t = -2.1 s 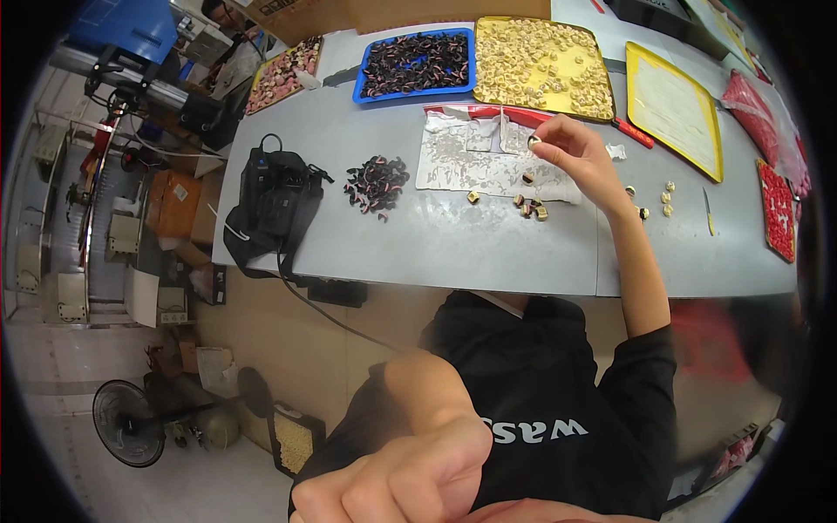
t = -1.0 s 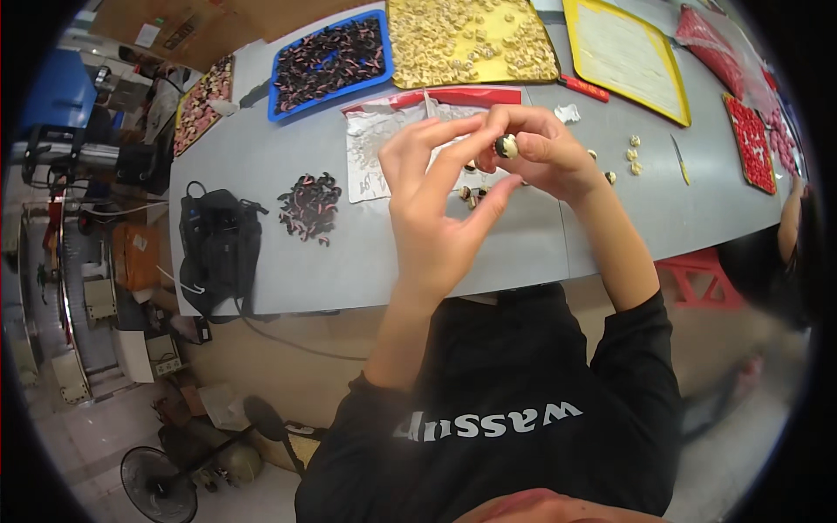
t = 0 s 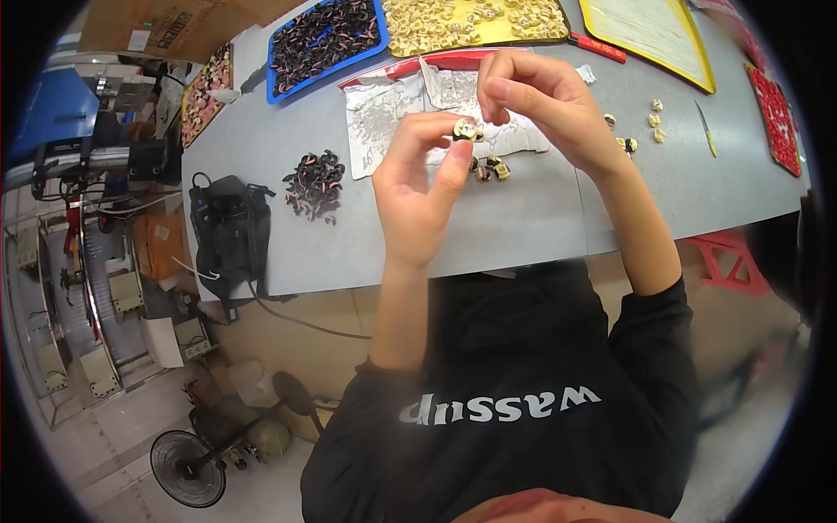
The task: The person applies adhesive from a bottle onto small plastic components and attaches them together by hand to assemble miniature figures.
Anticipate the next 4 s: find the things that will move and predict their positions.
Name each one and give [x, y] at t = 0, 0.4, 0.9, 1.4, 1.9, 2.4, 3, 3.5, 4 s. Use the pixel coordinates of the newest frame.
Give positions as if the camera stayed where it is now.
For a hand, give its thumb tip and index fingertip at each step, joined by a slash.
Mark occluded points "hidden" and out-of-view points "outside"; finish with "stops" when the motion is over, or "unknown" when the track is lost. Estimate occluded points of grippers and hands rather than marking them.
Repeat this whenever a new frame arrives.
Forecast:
cream figure head with black hair: [464, 131] [468, 162] stops
left hand: [468, 150]/[461, 132] [463, 171]/[441, 140] [513, 188]/[511, 144] [352, 178]/[366, 146] [326, 192]/[344, 196] [344, 169]/[320, 148] [334, 155]/[315, 158] [328, 146]/[312, 160] [323, 132]/[311, 152]
right hand: [493, 89]/[501, 110] [473, 82]/[481, 94] [466, 83]/[477, 92] [483, 61]/[480, 77] [482, 67]/[483, 84] [475, 75]/[481, 91] [470, 81]/[477, 94] unknown

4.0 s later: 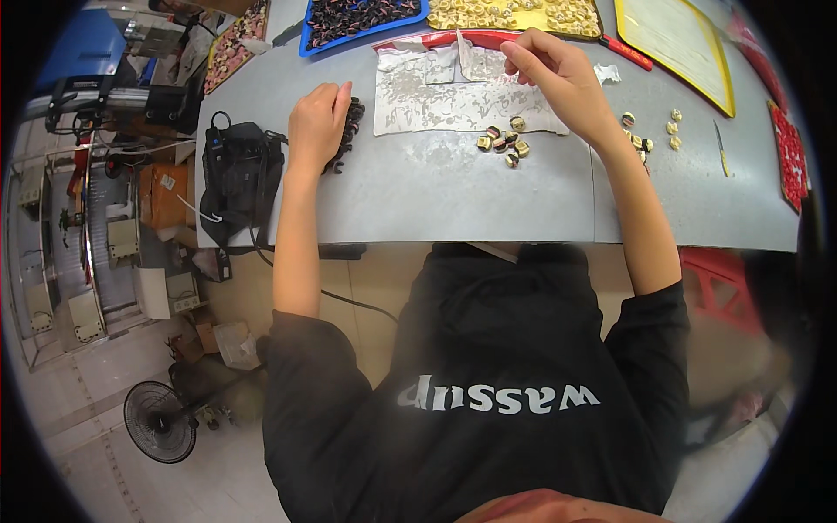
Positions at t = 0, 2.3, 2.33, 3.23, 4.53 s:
white glue bottle with blue nozzle: hidden hidden hidden [574, 84] [571, 56]
left hand: [351, 88]/[336, 106] [443, 98]/[447, 87] [445, 99]/[449, 87] [462, 104]/[455, 85] [448, 95]/[450, 73]
right hand: [507, 52]/[512, 67] [511, 56]/[522, 63] [511, 57]/[525, 63] [584, 93]/[576, 62] [556, 59]/[562, 44]

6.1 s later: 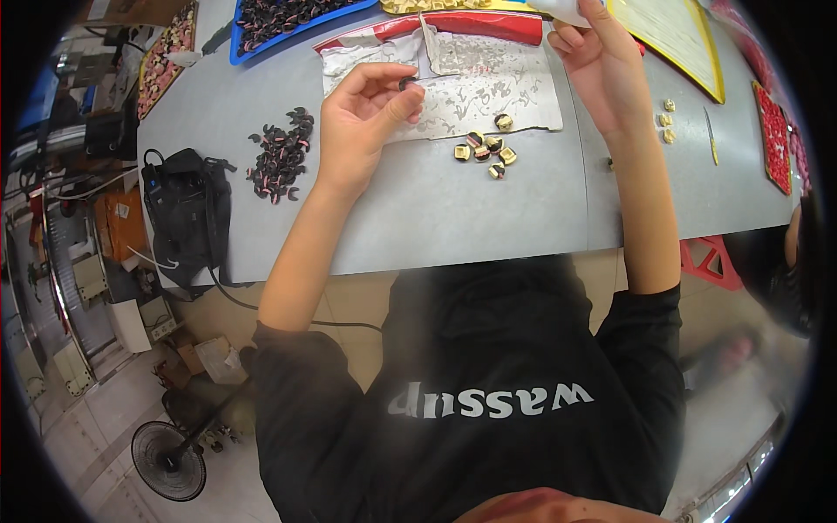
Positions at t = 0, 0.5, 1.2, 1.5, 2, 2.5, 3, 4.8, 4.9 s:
white glue bottle with blue nozzle: [562, 8] [562, 7] [561, 5] [521, 26] [499, 42] stops
black U-shaped plastic hair piece: [408, 84] [315, 55] [418, 97] [413, 100] [423, 108] stops
left hand: [417, 97]/[412, 76] [300, 72]/[304, 47] [425, 112]/[413, 81] [429, 118]/[414, 90] [444, 131]/[423, 100] stops
right hand: outside [694, 39]/[674, 22] outside [548, 10]/[507, 22] [526, 28]/[495, 41] [514, 33]/[491, 44] [511, 36]/[489, 42] [515, 39]/[489, 35] [515, 39]/[489, 35]

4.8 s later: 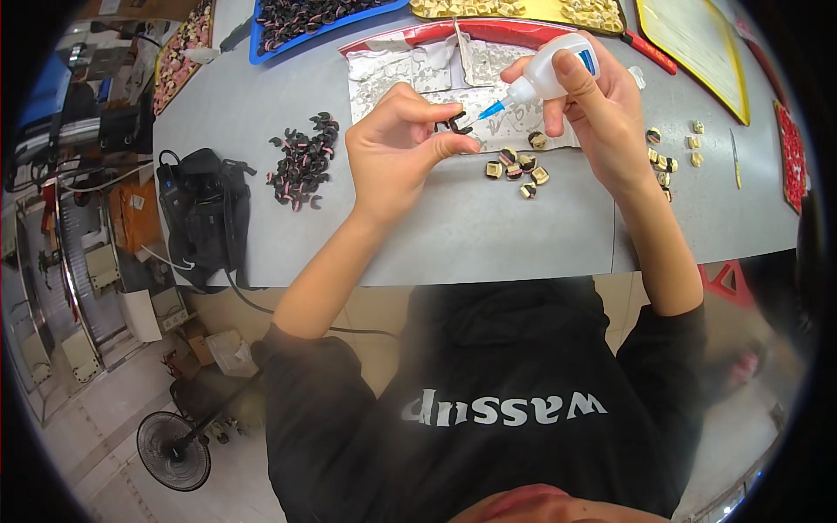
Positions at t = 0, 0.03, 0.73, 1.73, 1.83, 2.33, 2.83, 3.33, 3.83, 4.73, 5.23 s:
white glue bottle with blue nozzle: [555, 69] [555, 70] [556, 67] [598, 116] [582, 117] [577, 127] stops
black U-shaped plastic hair piece: [456, 124] [457, 124] [460, 125] [413, 98] [419, 95] [420, 93] [435, 101] [439, 119] [448, 136] [466, 194] [467, 186]
cream plastic figure head: [696, 160] [696, 160] [696, 160] [696, 160] [696, 160] [690, 140] [679, 40] [473, 107] [459, 133] [475, 193] [476, 185]
left hand: [479, 150]/[458, 115] [479, 150]/[458, 115] [479, 148]/[460, 116] [427, 114]/[407, 86] [432, 111]/[414, 84] [435, 110]/[418, 80] [444, 118]/[432, 91] [456, 141]/[438, 108] [469, 159]/[453, 121] [473, 192]/[462, 170] [478, 194]/[462, 163]
right hand: [560, 57]/[531, 48] [560, 57]/[531, 48] [570, 50]/[537, 58] [576, 115]/[591, 94] [573, 126]/[589, 107] [687, 142]/[698, 140] [674, 50]/[668, 26] [484, 118]/[475, 95] [472, 136]/[464, 121] [484, 196]/[484, 137] [486, 194]/[479, 128]

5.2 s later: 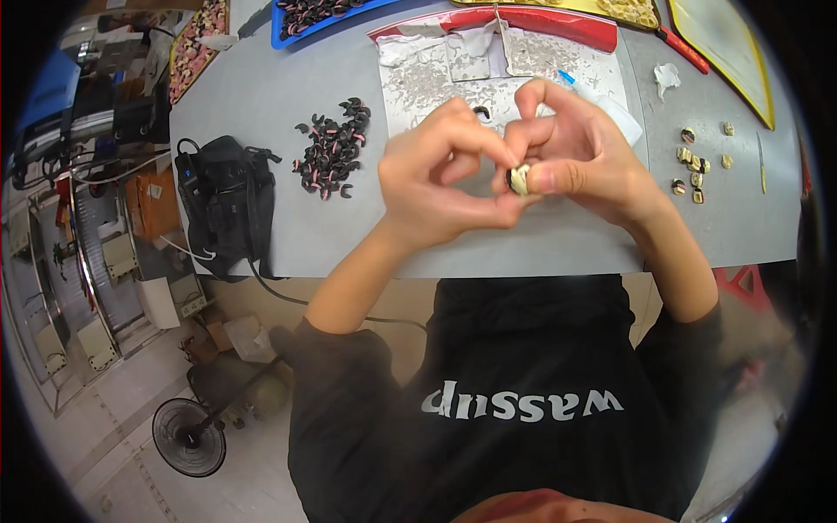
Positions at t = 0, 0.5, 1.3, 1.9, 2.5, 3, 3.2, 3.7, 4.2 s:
black U-shaped plastic hair piece: [511, 180] [521, 163] hidden hidden [506, 151] [509, 166] [505, 151] [520, 152] [515, 153]
cream plastic figure head: [521, 179] [528, 167] [521, 163] [519, 148] [516, 151] [517, 164] [515, 151] [518, 145] [521, 147]
left hand: [519, 188]/[506, 156] [518, 186]/[524, 150] [510, 166]/[541, 146] [515, 151]/[546, 142] [524, 171]/[498, 137] [536, 192]/[508, 156] [518, 165]/[501, 137] stops
right hand: [534, 191]/[523, 120] [527, 201]/[517, 148] [522, 182]/[523, 142] [529, 156]/[520, 124] [517, 177]/[513, 142] [514, 187]/[513, 156] [523, 163]/[514, 145] [531, 134]/[521, 148] [547, 120]/[536, 153]

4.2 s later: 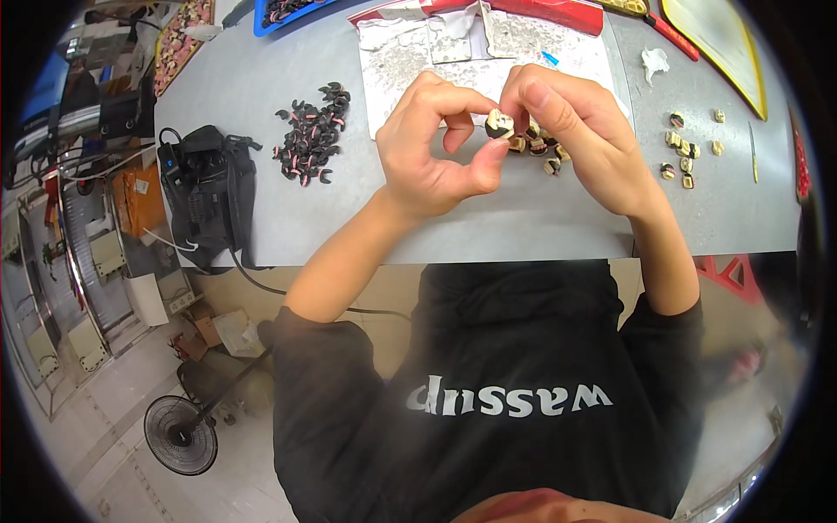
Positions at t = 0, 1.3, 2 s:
left hand: [502, 141]/[484, 110] [356, 38]/[361, 30] [404, 330]/[458, 330]
right hand: [527, 94]/[517, 131] [560, 108]/[550, 84] [651, 41]/[641, 28]

